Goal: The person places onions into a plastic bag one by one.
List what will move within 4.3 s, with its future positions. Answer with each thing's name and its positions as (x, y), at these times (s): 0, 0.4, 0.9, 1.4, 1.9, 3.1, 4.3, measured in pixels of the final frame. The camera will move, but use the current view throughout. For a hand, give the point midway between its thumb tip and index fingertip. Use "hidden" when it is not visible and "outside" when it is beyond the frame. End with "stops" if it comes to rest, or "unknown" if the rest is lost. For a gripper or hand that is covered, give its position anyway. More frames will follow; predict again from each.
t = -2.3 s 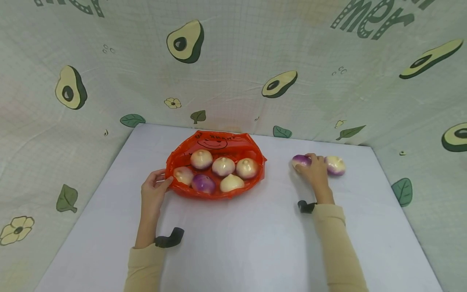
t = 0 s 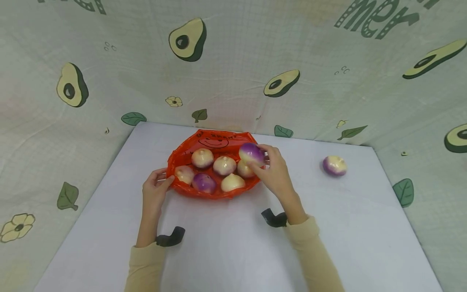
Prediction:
purple and white onion: (251, 154) (239, 154) (236, 153) (234, 154) stops
right hand: (255, 155) (241, 153) (238, 152) (236, 153) (234, 152) (234, 153) (251, 147)

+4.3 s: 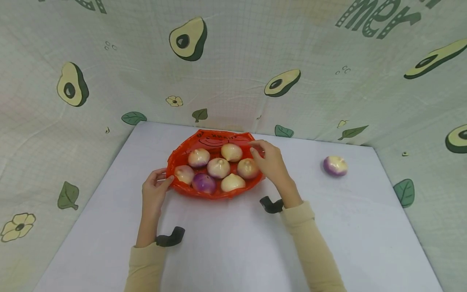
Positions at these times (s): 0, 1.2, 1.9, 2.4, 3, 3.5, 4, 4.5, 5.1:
purple and white onion: (336, 166) (336, 166) (336, 166) (336, 166) (335, 166) (335, 164) (335, 165) (334, 166) (326, 167)
right hand: (252, 147) (310, 149) (337, 156) (349, 161) (344, 162) (342, 161) (342, 161) (340, 162) (331, 165)

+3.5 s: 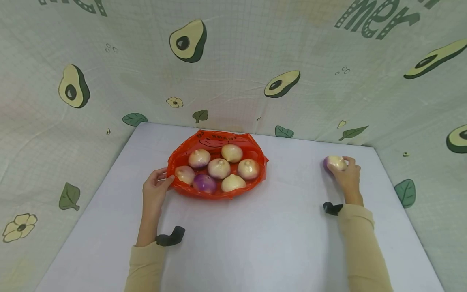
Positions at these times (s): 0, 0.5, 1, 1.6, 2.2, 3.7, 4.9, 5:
purple and white onion: (335, 165) (335, 165) (334, 166) (325, 168) (317, 170) (298, 170) (253, 159) (249, 160)
right hand: (342, 161) (342, 161) (340, 163) (331, 165) (323, 166) (303, 167) (252, 159) (247, 160)

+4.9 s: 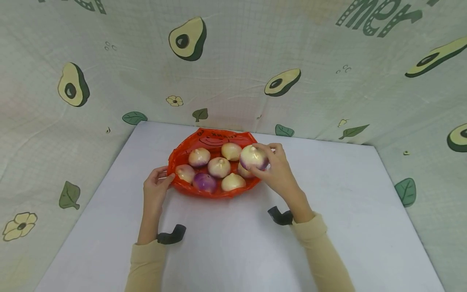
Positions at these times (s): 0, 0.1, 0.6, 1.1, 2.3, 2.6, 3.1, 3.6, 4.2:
purple and white onion: (253, 158) (249, 159) (238, 163) (233, 163) stops
left hand: (169, 171) (169, 171) (169, 171) (169, 171) (169, 171) (167, 171) (166, 168) (167, 164) (170, 152)
right hand: (252, 158) (247, 159) (233, 163) (230, 162) (227, 166) (229, 165) (236, 169) (265, 160) (270, 153)

